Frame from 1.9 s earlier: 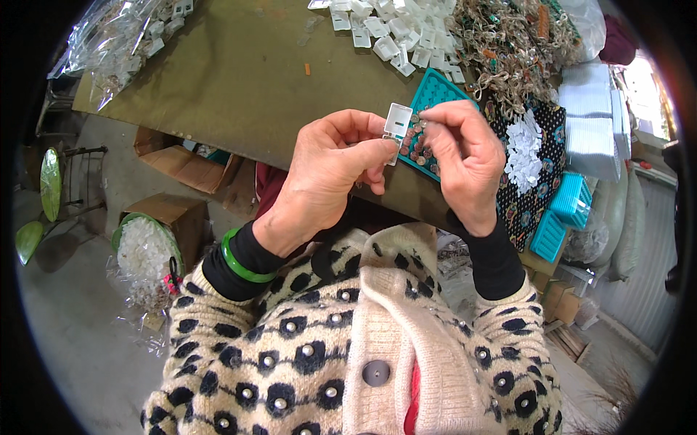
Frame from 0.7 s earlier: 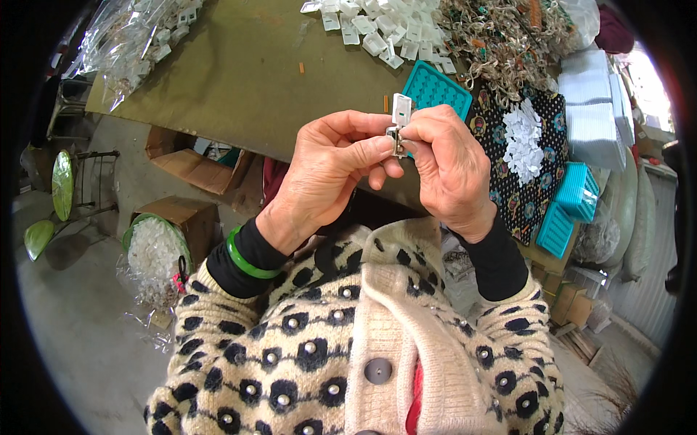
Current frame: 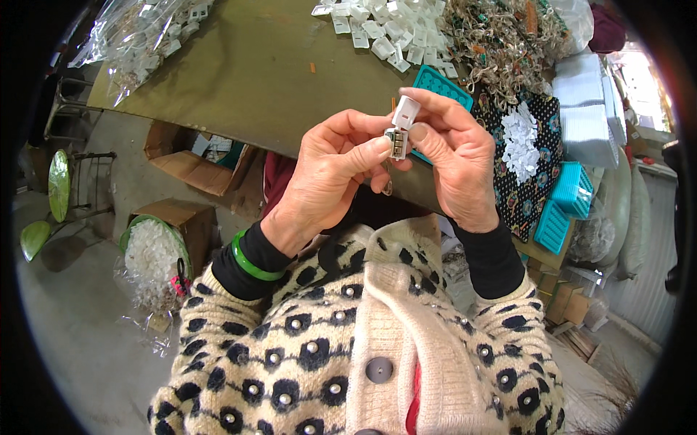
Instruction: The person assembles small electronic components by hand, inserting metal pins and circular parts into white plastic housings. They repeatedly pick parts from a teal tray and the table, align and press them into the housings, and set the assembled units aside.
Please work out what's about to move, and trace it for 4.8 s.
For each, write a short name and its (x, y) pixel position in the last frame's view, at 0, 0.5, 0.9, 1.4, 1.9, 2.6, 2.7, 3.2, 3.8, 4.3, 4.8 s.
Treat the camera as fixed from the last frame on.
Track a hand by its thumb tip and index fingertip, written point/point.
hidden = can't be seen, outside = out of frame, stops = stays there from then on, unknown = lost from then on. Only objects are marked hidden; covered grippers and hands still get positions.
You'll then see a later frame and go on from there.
white hinged plastic housing: (401, 128) (403, 144) (414, 144) (426, 181) (446, 187) (451, 185) (448, 184) (442, 174) (421, 180) (411, 191) (391, 151)
silver button cell: (399, 145) (403, 153) (414, 151) hidden hidden hidden hidden hidden hidden hidden hidden
small white plastic tab: hidden hidden hidden hidden (496, 162) (463, 158) (465, 158) (461, 172) hidden hidden hidden
left hand: (383, 140)/(388, 125) (385, 144)/(391, 131) (393, 138)/(399, 129) (419, 164)/(418, 167) (439, 180)/(438, 169) (444, 178)/(445, 168) (443, 177)/(444, 167) (431, 166)/(438, 155) (410, 166)/(417, 159) (404, 180)/(406, 175) (383, 142)/(388, 134)
right hand: (410, 126)/(404, 95) (413, 129)/(414, 114) (401, 160)/(411, 126) (421, 188)/(440, 161) (502, 169)/(501, 156) (469, 162)/(475, 158) (475, 160)/(480, 159) (471, 169)/(473, 166) (435, 180)/(439, 174) (426, 189)/(428, 187) (457, 67)/(459, 67)

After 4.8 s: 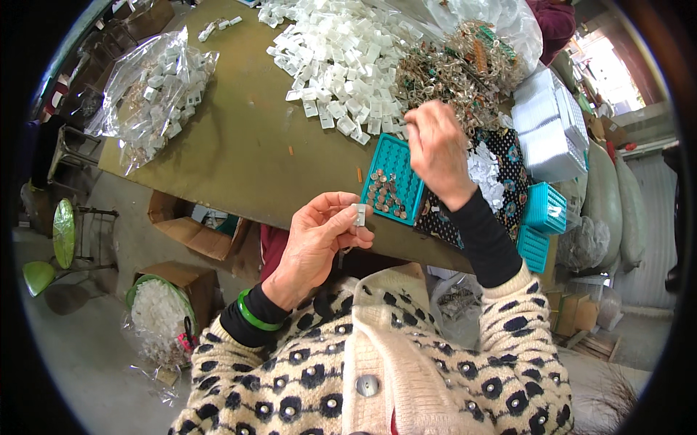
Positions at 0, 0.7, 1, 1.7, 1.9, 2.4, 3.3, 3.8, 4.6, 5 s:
white hinged plastic housing: (358, 214) (313, 150) (303, 153) (280, 163) (332, 200) (343, 214) (344, 208) (345, 204) (349, 217) (337, 217)
white hinged plastic housing: hidden hidden (292, 94) (314, 160) (372, 201) (363, 204) (368, 185) (360, 185) (366, 199) (356, 198)
small green circuit board with wire: hidden (438, 83) (413, 113) (408, 168) (408, 168) (408, 168) (407, 184) (410, 210) (417, 226) (386, 206)
left hand: (350, 208)/(356, 200) (335, 144)/(336, 140) (297, 100)/(296, 87) (304, 161)/(306, 156) (353, 203)/(352, 197) (365, 214)/(363, 198) (377, 197)/(378, 192) (373, 197)/(367, 194) (379, 210)/(365, 201) (364, 212)/(362, 196)
right hand: (409, 129)/(411, 129) (444, 86)/(438, 83) (414, 118)/(411, 115) (461, 195)/(459, 186) (393, 225)/(401, 198) (396, 210)/(396, 199) (390, 210)/(388, 186) (396, 207)/(400, 202) (397, 219)/(399, 214) (392, 217)/(396, 212)

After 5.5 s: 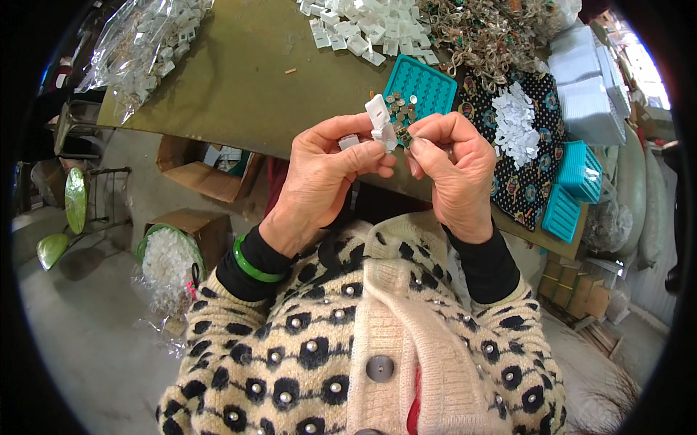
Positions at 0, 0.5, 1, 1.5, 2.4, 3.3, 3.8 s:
white hinged plastic housing: (348, 142) (357, 142) (353, 145) (351, 164) (325, 140) (339, 135) (351, 144)
white hinged plastic housing: (381, 123) (394, 122) (390, 127) (372, 124) (357, 120) (375, 117) (386, 124)
small green circuit board with wire: (407, 139) (400, 147) (403, 140) (389, 140) (366, 138) (376, 132) (382, 138)
silver button cell: hidden hidden hidden hidden (411, 105) (410, 109) (385, 135)
left hand: (376, 145)/(376, 118) (389, 151)/(384, 124) (388, 141)/(380, 129) (371, 135)/(372, 125) (348, 128)/(357, 120) (370, 135)/(368, 111) (385, 144)/(380, 126)
right hand: (415, 138)/(417, 135) (407, 151)/(409, 150) (406, 150)/(415, 146) (393, 148)/(401, 150) (415, 104)/(419, 99) (416, 112)/(416, 108) (399, 139)/(395, 125)

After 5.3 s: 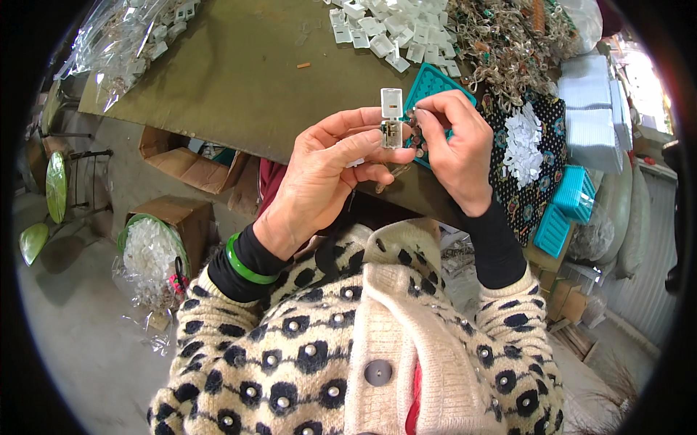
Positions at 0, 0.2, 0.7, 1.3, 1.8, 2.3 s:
white hinged plastic housing: (355, 162) (356, 157) (360, 145) (376, 161) hidden hidden
white hinged plastic housing: (392, 119) (395, 117) (405, 126) (424, 146) (420, 159) (404, 162)
small green circuit board with wire: (390, 130) (394, 130) (399, 138) (415, 158) (411, 165) (397, 158)
silver button cell: (392, 137) (396, 136) hidden hidden (413, 176) (404, 173)
silver button cell: (413, 113) (411, 125) (405, 140) (410, 156) (415, 169) (405, 166)
left hand: (373, 129)/(388, 111) (376, 130)/(389, 111) (386, 140)/(395, 122) (408, 161)/(411, 142) (401, 165)/(409, 150) (386, 159)/(394, 144)
right hand: (421, 114)/(425, 108) (420, 129)/(424, 123) (412, 140)/(418, 134) (425, 153)/(423, 129) (433, 150)/(439, 133) (403, 175)/(410, 154)

